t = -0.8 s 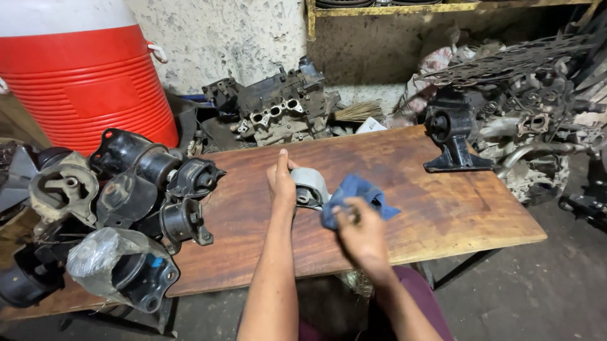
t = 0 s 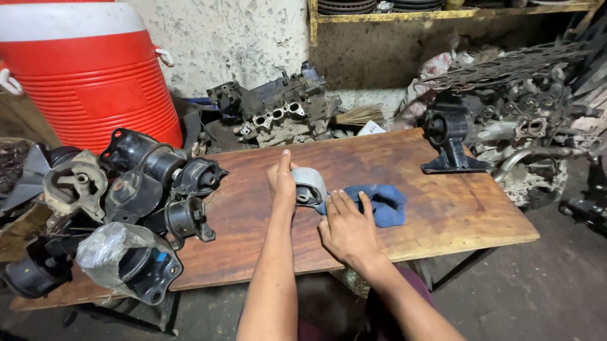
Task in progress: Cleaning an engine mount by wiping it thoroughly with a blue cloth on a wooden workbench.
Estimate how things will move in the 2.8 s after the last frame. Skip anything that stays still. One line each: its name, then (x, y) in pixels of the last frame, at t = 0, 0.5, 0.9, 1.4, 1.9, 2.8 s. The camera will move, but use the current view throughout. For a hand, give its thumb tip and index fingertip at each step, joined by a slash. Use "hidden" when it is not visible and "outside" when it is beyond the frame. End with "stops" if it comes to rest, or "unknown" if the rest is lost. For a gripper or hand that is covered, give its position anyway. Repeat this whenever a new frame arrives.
left hand: (288, 153)/(299, 171) (289, 155)/(298, 175) (293, 161)/(295, 177) (293, 161)/(294, 178) (295, 162)/(294, 178) (303, 148)/(304, 155)
right hand: (325, 218)/(327, 199) (329, 221)/(329, 196) (323, 215)/(329, 190) (331, 216)/(336, 192) (330, 204)/(328, 189) (378, 182)/(369, 174)

